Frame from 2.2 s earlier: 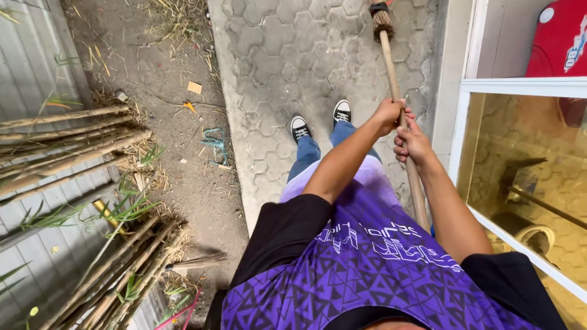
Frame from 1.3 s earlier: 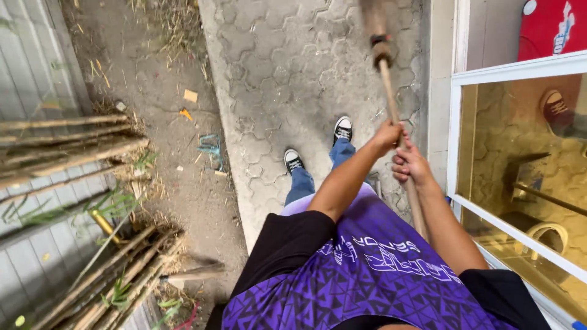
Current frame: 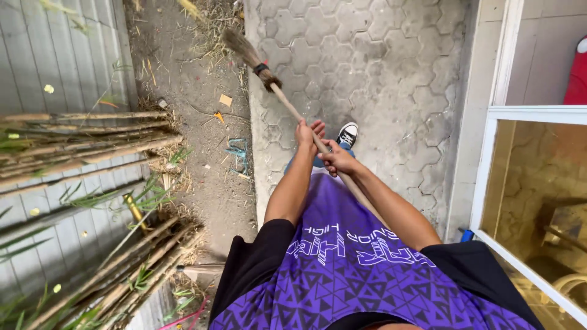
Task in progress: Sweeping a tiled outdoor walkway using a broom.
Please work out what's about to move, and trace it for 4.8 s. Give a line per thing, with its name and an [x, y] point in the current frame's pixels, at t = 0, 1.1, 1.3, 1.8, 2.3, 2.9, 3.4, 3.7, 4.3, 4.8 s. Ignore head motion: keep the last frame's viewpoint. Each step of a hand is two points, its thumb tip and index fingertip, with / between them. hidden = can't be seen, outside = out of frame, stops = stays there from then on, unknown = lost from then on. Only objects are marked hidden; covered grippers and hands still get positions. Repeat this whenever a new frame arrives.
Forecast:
wooden-handled stick broom: [301, 120] [287, 72] [341, 74] [289, 82] [410, 80] [478, 69] [490, 74] [433, 50] [417, 25] [461, 48]
left hand: [301, 118]/[306, 119] [296, 80]/[300, 83] [350, 90]/[351, 90] [304, 91]/[303, 91] [405, 78]/[403, 86] [467, 92]/[455, 85] [477, 85]/[466, 82] [447, 60]/[435, 68] [405, 35]/[403, 47] [442, 54]/[432, 64]
right hand: [319, 155]/[321, 142] [292, 103]/[299, 89] [332, 106]/[348, 95] [296, 115]/[303, 103] [398, 112]/[412, 102] [478, 120]/[491, 104] [484, 112]/[494, 98] [447, 91]/[448, 76] [422, 63]/[426, 41] [449, 78]/[464, 65]

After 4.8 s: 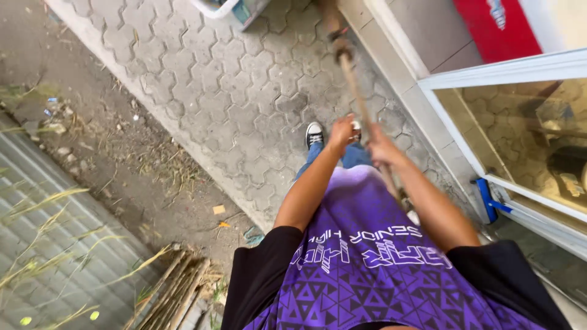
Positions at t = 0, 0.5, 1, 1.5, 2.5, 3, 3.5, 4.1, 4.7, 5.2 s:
wooden-handled stick broom: [361, 105] [370, 116] [312, 145] [362, 145] [370, 123] [325, 138] [317, 117] [316, 162] [314, 165] [269, 211]
left hand: [351, 113]/[350, 118] [335, 116]/[345, 121] [308, 133]/[309, 134] [364, 151]/[359, 148] [356, 99]/[365, 105] [331, 130]/[330, 133] [329, 125]/[327, 125] [331, 160]/[333, 161] [328, 164]/[325, 162] [284, 201]/[280, 200]
right hand: [369, 144]/[373, 121] [380, 144]/[381, 119] [336, 175]/[331, 157] [381, 184]/[378, 165] [376, 154]/[380, 133] [354, 175]/[348, 153] [336, 159]/[330, 134] [336, 206]/[334, 182] [330, 200]/[328, 180] [296, 236]/[287, 221]

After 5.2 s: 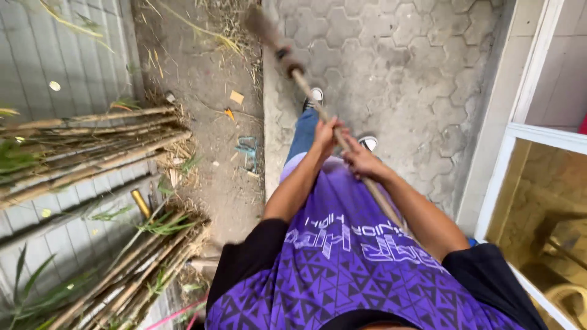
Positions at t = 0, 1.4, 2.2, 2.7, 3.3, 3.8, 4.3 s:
wooden-handled stick broom: [326, 117] [378, 96] [358, 40] [306, 38] [324, 33] [350, 20] [348, 22]
left hand: [342, 122]/[334, 120] [379, 83]/[377, 84] [366, 52]/[364, 51] [317, 48]/[317, 45] [335, 49]/[334, 45] [358, 33]/[359, 31] [359, 50]/[359, 49]
right hand: [344, 155]/[342, 137] [387, 127]/[393, 111] [360, 80]/[371, 64] [319, 74]/[324, 59] [335, 63]/[334, 58] [358, 45]/[364, 27] [360, 59]/[364, 43]

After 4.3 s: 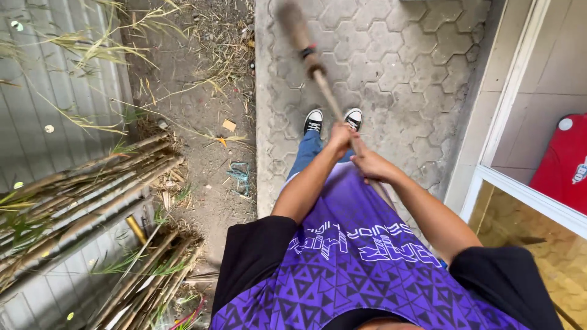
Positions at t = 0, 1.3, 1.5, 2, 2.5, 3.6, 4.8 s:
wooden-handled stick broom: [336, 110] [307, 148] [325, 150] [319, 182] [310, 198] [389, 147] [393, 86]
left hand: [346, 125]/[345, 122] [315, 148]/[317, 147] [331, 143]/[331, 142] [320, 166]/[325, 167] [308, 179]/[311, 177] [391, 144]/[379, 129] [377, 95]/[366, 93]
right hand: [346, 161]/[350, 141] [319, 185]/[319, 164] [337, 186]/[337, 167] [332, 217]/[331, 197] [323, 228]/[321, 209] [381, 189]/[387, 172] [380, 124]/[390, 109]

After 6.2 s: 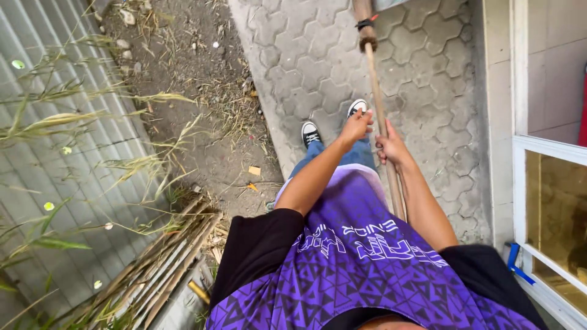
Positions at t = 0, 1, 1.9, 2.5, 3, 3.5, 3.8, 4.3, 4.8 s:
wooden-handled stick broom: [379, 103] [357, 107] [305, 112] [310, 122] [358, 94] [335, 68] [381, 40] [345, 49] [375, 49]
left hand: [369, 111]/[362, 112] [366, 109]/[367, 111] [324, 124]/[325, 123] [332, 131]/[332, 130] [341, 97]/[336, 97] [322, 66]/[325, 71] [382, 49]/[382, 51] [349, 56]/[349, 56] [381, 69]/[379, 71]
right hand: [377, 138]/[387, 119] [364, 144]/[372, 120] [324, 158]/[323, 136] [330, 165]/[329, 142] [361, 119]/[367, 95] [355, 101]/[353, 82] [392, 84]/[397, 62] [369, 91]/[368, 67] [396, 101]/[396, 71]

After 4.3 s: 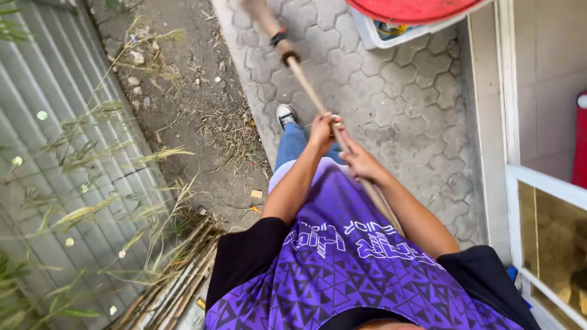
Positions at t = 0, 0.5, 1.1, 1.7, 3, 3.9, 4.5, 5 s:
wooden-handled stick broom: [325, 115] [354, 112] [331, 108] [276, 118] [293, 81] [289, 73] [256, 63] [304, 28]
left hand: [330, 117]/[331, 116] [363, 125]/[362, 125] [336, 113]/[336, 115] [285, 120]/[282, 117] [314, 89]/[311, 90] [304, 86]/[298, 80] [273, 73]/[273, 69] [311, 32]/[311, 34]
right hand: [344, 158]/[344, 135] [369, 169]/[370, 141] [346, 150]/[347, 125] [303, 146]/[296, 127] [312, 113]/[313, 92] [311, 116]/[309, 94] [271, 95]/[268, 71] [296, 53]/[305, 31]

